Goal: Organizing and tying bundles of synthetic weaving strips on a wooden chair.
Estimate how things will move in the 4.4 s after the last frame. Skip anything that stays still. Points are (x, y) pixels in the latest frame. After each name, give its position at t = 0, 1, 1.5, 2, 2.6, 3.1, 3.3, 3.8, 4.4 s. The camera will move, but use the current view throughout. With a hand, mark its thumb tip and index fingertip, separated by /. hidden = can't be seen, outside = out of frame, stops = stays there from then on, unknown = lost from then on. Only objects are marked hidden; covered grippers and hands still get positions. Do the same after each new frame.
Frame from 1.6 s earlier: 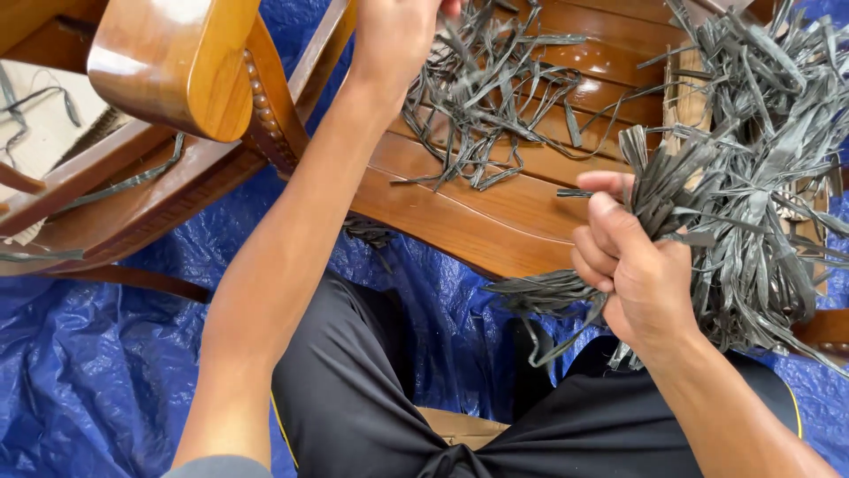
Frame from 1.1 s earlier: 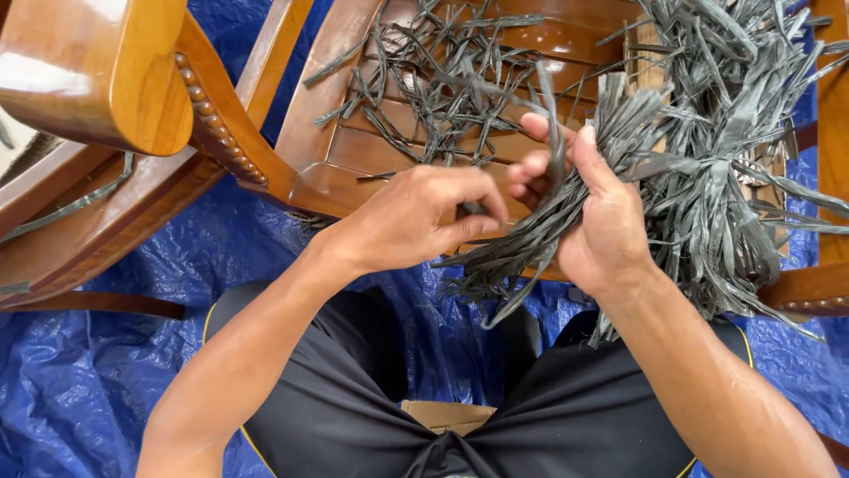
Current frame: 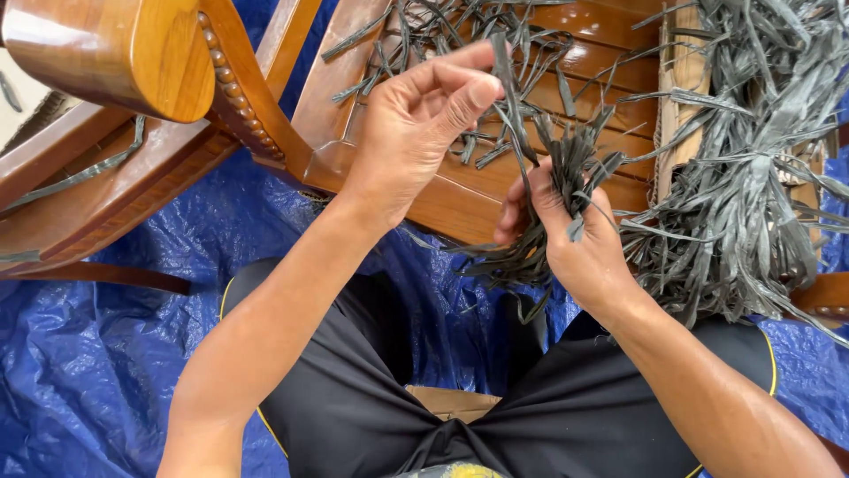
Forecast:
bundle of grey weaving strips: (557, 206) (591, 203) (625, 208) (608, 206) (715, 235) (697, 229) (675, 217) (614, 205) (641, 211)
left hand: (483, 90)/(489, 87) (380, 8)/(380, 8) (471, 47)/(465, 45) (552, 220)/(576, 209) (516, 271)/(530, 265) unknown
right hand: (539, 170)/(520, 193) (576, 153)/(553, 191) (619, 156)/(604, 203) (619, 157)/(602, 160) (847, 143)/(822, 212) (795, 112)/(733, 167) (697, 114)/(682, 188) (645, 103)/(573, 99) (675, 114)/(632, 137)

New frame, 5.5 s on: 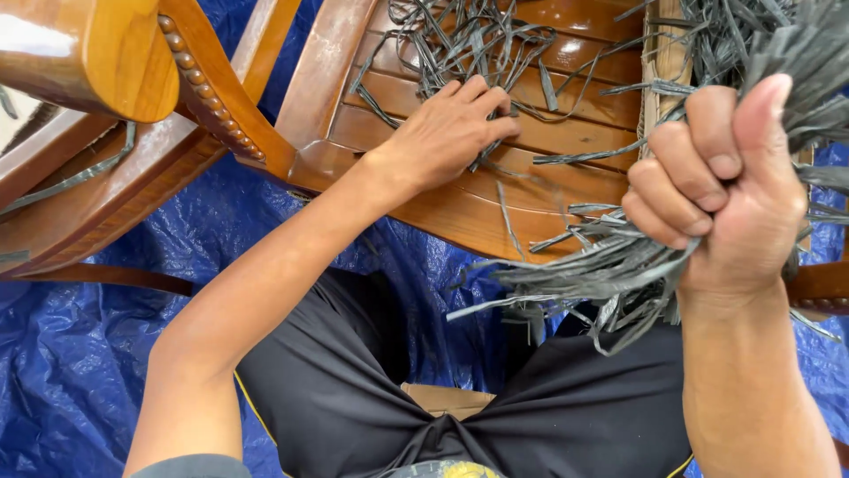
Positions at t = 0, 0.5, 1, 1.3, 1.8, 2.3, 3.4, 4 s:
bundle of grey weaving strips: (696, 212) (688, 200) (711, 210) (641, 188) (646, 190) (708, 197) (627, 199) (682, 222)
loose tangle of grey weaving strips: (471, 56) (441, 60) (408, 67) stops
left hand: (483, 131)/(510, 126) outside/(390, 17) outside/(310, 32) (552, 101)/(535, 103) (492, 136)/(558, 102) (488, 156)/(538, 102) (561, 197)/(544, 186) (463, 169)/(470, 153)
right hand: (799, 85)/(738, 184) (738, 102)/(677, 161) (837, 101)/(796, 165) (623, 140)/(612, 107) (656, 119)/(631, 147) (829, 122)/(768, 167) (656, 116)/(607, 115) (799, 127)/(735, 192)

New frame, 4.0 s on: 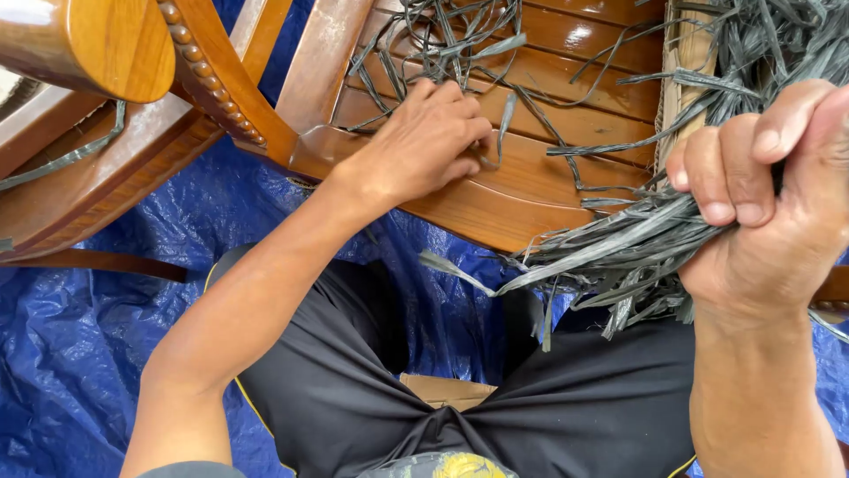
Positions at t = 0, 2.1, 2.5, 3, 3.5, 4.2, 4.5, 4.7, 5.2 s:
bundle of grey weaving strips: (703, 219) (754, 286) (687, 168) (668, 188) (730, 265) (665, 201) (698, 192) (697, 194) (673, 185)
left hand: (474, 159)/(482, 141) (491, 81)/(487, 66) (483, 55)/(491, 67) (583, 187)/(607, 141) (609, 91)/(587, 63) (590, 187)/(579, 177) (548, 118)/(546, 108) (548, 13)/outside outside
right hand: (835, 123)/(762, 190) outside (723, 76)/(660, 145) (631, 140)/(634, 133) outside/(832, 265) (712, 105)/(643, 101) (761, 102)/(701, 130) (747, 109)/(682, 157) (717, 106)/(660, 135)

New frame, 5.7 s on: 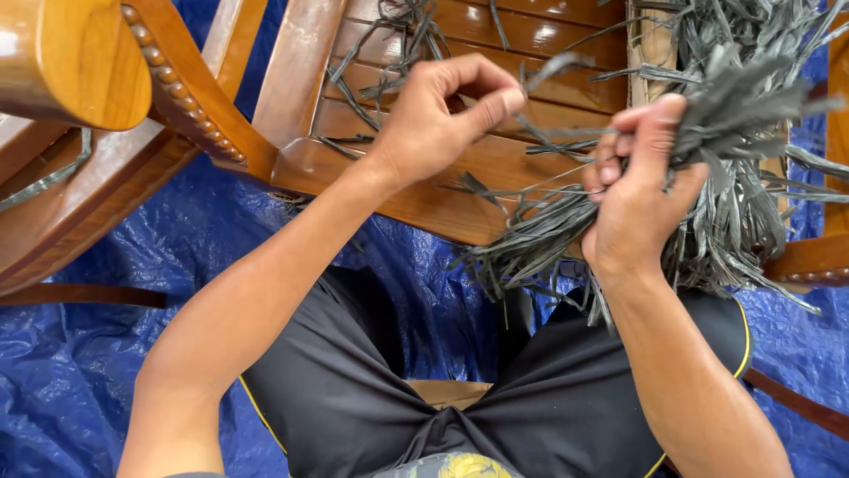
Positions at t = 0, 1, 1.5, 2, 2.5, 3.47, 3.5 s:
bundle of grey weaving strips: (624, 186) (649, 184) (562, 195) (648, 198) (613, 183) (597, 196) (597, 196)
left hand: (517, 99)/(514, 99) (462, 72)/(465, 72) (518, 148)/(521, 142) (493, 135)/(495, 125) (570, 4)/outside (506, 201)/(531, 209) (505, 201)/(532, 210)
right hand: (660, 105)/(615, 141) (731, 97)/(669, 131) (574, 125)/(521, 140) (689, 104)/(643, 119) (629, 116)/(609, 168) (605, 123)/(574, 128) (601, 124)/(568, 127)

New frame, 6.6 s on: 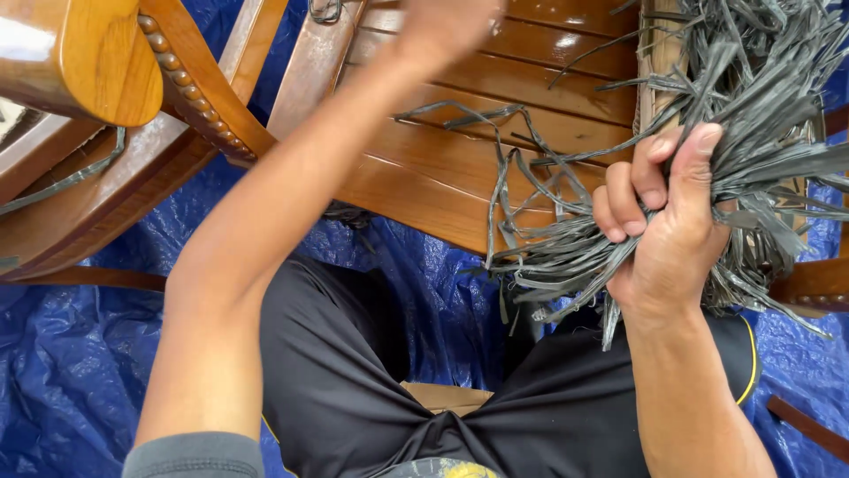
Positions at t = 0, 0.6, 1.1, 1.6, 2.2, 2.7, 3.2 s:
bundle of grey weaving strips: (657, 212) (635, 208) (641, 207) (634, 213) (640, 211) (660, 211) (661, 219)
loose tangle of grey weaving strips: (497, 122) (511, 116) (505, 101) (505, 101) (505, 101) (510, 99) (509, 86)
right hand: (721, 136)/(656, 177) (674, 138)/(624, 176) (699, 134)/(642, 176) (649, 136)/(617, 165) (657, 141)/(622, 152) (705, 135)/(671, 158) (683, 142)/(673, 186)

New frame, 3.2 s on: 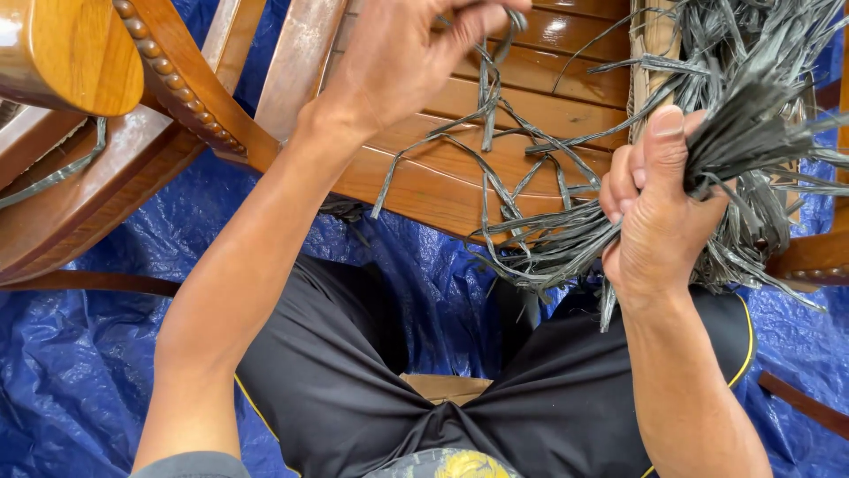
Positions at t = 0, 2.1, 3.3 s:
bundle of grey weaving strips: (650, 199) (617, 203) (652, 208)
loose tangle of grey weaving strips: (491, 66) (451, 59) hidden
left hand: (511, 39)/(529, 32) (450, 23)/(439, 34) (587, 299)/(610, 259)
right hand: (671, 118)/(661, 165) (624, 131)/(628, 180) (782, 111)/(708, 172)

